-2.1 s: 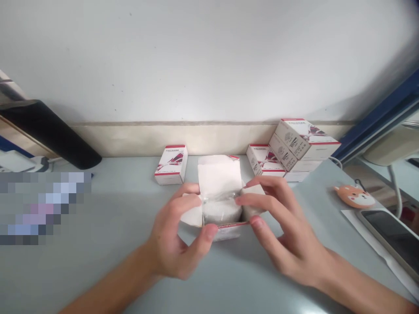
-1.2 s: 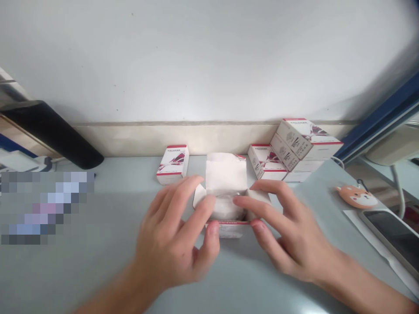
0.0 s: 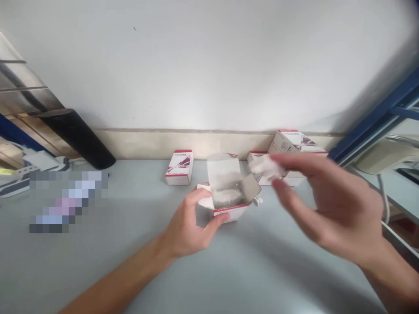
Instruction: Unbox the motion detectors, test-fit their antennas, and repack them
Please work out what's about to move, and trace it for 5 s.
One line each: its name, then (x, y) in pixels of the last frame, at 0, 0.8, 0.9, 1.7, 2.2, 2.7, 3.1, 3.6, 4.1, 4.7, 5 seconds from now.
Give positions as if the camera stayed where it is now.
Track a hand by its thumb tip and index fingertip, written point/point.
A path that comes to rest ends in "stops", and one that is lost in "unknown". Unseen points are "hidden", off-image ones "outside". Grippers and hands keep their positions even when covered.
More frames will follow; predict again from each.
white mounting bracket: (263, 168) (224, 197) (224, 198) (223, 198) (223, 199) (226, 191) (226, 189) (225, 190) (226, 191) hidden hidden
small white swivel joint: (258, 201) (258, 201) (258, 201) (258, 201) (258, 201) (258, 201) (259, 201) (231, 184) (236, 191) hidden hidden
left hand: (220, 214)/(210, 196) (217, 211)/(212, 195) (218, 212)/(212, 198) (224, 221)/(220, 204) (221, 220)/(222, 198) (211, 206)/(228, 188) (213, 206)/(227, 187) (213, 205)/(226, 184) (210, 208)/(224, 188) (222, 216)/(232, 195) (223, 219)/(236, 202)
right hand: (277, 186)/(271, 157) (238, 190)/(228, 188) (234, 197)/(227, 192) (233, 191)/(233, 201) (230, 191)/(229, 197) (260, 198)/(257, 193) (261, 203)/(254, 202) (247, 188)/(246, 189) (245, 201)/(242, 179) (242, 207)/(233, 193) (248, 191)/(247, 180)

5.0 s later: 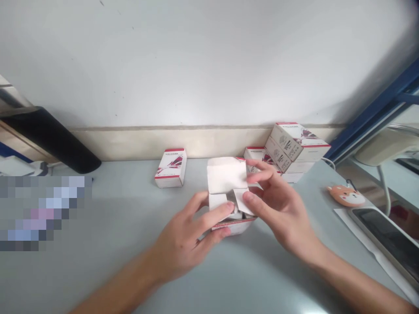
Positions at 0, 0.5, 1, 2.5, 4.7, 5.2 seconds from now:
red and white detector box: (230, 210) (230, 210) (230, 211) (192, 169) stops
white mounting bracket: hidden hidden hidden hidden (231, 248) (226, 232)
left hand: (218, 226)/(232, 208) (219, 219)/(230, 201) (215, 219)/(224, 206) (186, 183)/(191, 172) unknown
right hand: (245, 195)/(244, 182) (249, 202)/(247, 191) (242, 221)/(240, 215) (260, 180)/(248, 167) (263, 255)/(244, 235) (250, 238)/(235, 222)

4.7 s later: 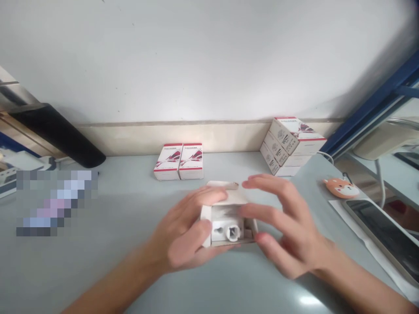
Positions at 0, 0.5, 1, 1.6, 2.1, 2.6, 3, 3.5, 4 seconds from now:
red and white detector box: hidden hidden hidden (218, 198) (216, 190) (215, 188) (215, 205) (234, 197) (249, 157)
white mounting bracket: (227, 231) (223, 219) (231, 199) (236, 185) stops
small white swivel joint: hidden hidden (224, 204) (223, 205) (257, 171) (247, 181) stops
white motion detector with antenna: hidden hidden hidden (214, 198) (211, 192) (212, 193) (241, 187) (292, 177) (365, 163)
clear plastic bag: hidden hidden hidden hidden (220, 191) (219, 195) (231, 192) (254, 183) (392, 161)
right hand: (256, 237)/(239, 220) (245, 225)/(231, 209) (248, 184)/(244, 183) (233, 216)/(228, 200) (257, 180)/(260, 182) (259, 188)/(256, 187) (239, 204)/(232, 192) (265, 181)/(263, 184) (325, 160)/(316, 157)

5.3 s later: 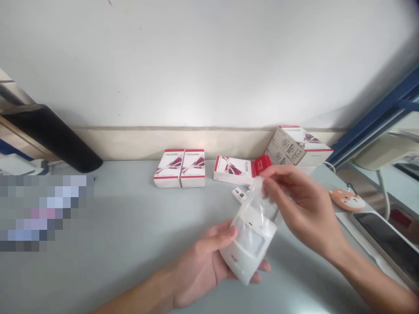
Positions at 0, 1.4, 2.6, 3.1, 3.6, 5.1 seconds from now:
white motion detector with antenna: (247, 247) (224, 221) (229, 241) (220, 238) (218, 233) (214, 239)
clear plastic bag: (251, 231) (236, 162) hidden hidden hidden hidden
left hand: (238, 225)/(260, 230) (215, 207)/(235, 206) (216, 227)/(238, 238) (205, 221)/(225, 226) (206, 210)/(228, 233) (206, 215)/(230, 234)
right hand: (267, 181)/(263, 181) (243, 158)/(231, 163) (377, 130)/(368, 131) unknown

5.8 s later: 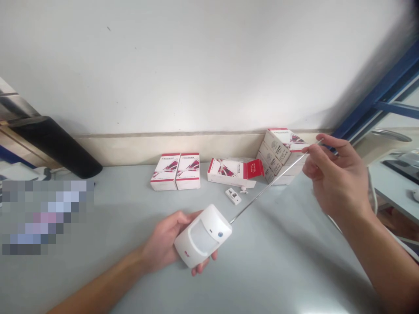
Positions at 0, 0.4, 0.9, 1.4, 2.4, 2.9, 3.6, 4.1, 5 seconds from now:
white motion detector with antenna: (203, 236) (204, 235) (202, 231) (201, 226) (204, 219) (200, 218) (194, 215) (192, 215) (197, 217)
left hand: (194, 219)/(219, 231) (193, 223)/(218, 229) (192, 217)/(216, 218) (192, 214)/(215, 212) (194, 211)/(214, 211) (192, 208)/(210, 211) (184, 205)/(204, 203) (183, 207)/(204, 205) (186, 211)/(195, 190)
right hand: (308, 148)/(318, 140) (302, 152)/(307, 147) (252, 191)/(247, 188) (236, 213)/(222, 205) (242, 205)/(234, 196) (231, 158)/(229, 157) (221, 164)/(217, 165) (235, 205)/(224, 185) (226, 196)/(221, 198)

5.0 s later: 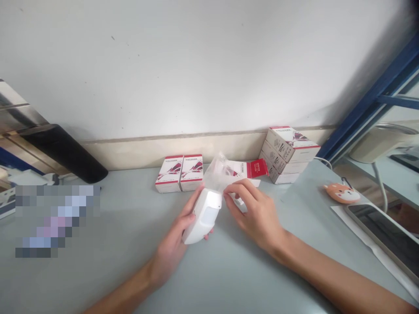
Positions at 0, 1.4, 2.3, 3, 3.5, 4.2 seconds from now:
white motion detector with antenna: (203, 216) (212, 202) (212, 205) (209, 201) stops
clear plastic bag: (219, 174) (215, 179) (214, 189) (207, 186) (206, 195) (208, 200)
left hand: (192, 210)/(199, 190) (201, 207)/(205, 196) (203, 214)/(205, 197) (207, 211)/(204, 200) (208, 214)/(204, 192) (214, 218)/(205, 197)
right hand: (231, 195)/(226, 197) (218, 206)/(216, 197) (219, 217)/(218, 198) (219, 215)/(216, 209) (217, 221)/(213, 203) (216, 221)/(220, 216)

